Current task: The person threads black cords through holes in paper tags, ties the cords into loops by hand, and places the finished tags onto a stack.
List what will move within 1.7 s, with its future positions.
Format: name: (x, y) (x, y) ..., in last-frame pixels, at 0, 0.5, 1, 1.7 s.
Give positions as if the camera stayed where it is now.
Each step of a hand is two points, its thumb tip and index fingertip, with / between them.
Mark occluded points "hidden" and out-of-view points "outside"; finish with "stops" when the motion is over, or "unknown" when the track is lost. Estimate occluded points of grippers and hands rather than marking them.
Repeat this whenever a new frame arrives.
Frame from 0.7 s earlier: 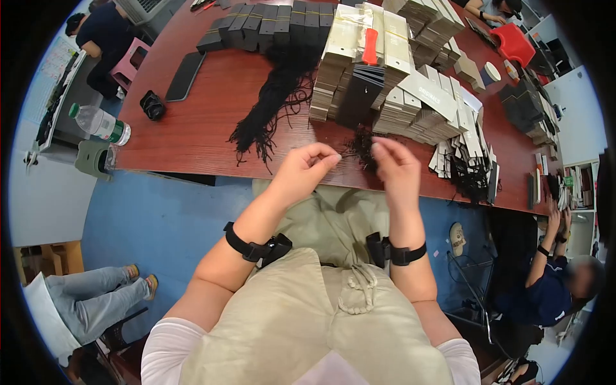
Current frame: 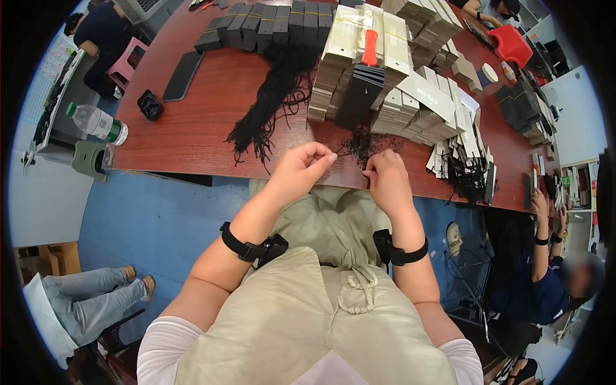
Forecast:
small black safety pin: hidden (361, 169) (356, 148) (344, 154)
right hand: (370, 172)/(373, 169) (368, 168)/(370, 166) (365, 153)/(363, 147) (355, 153)/(350, 153)

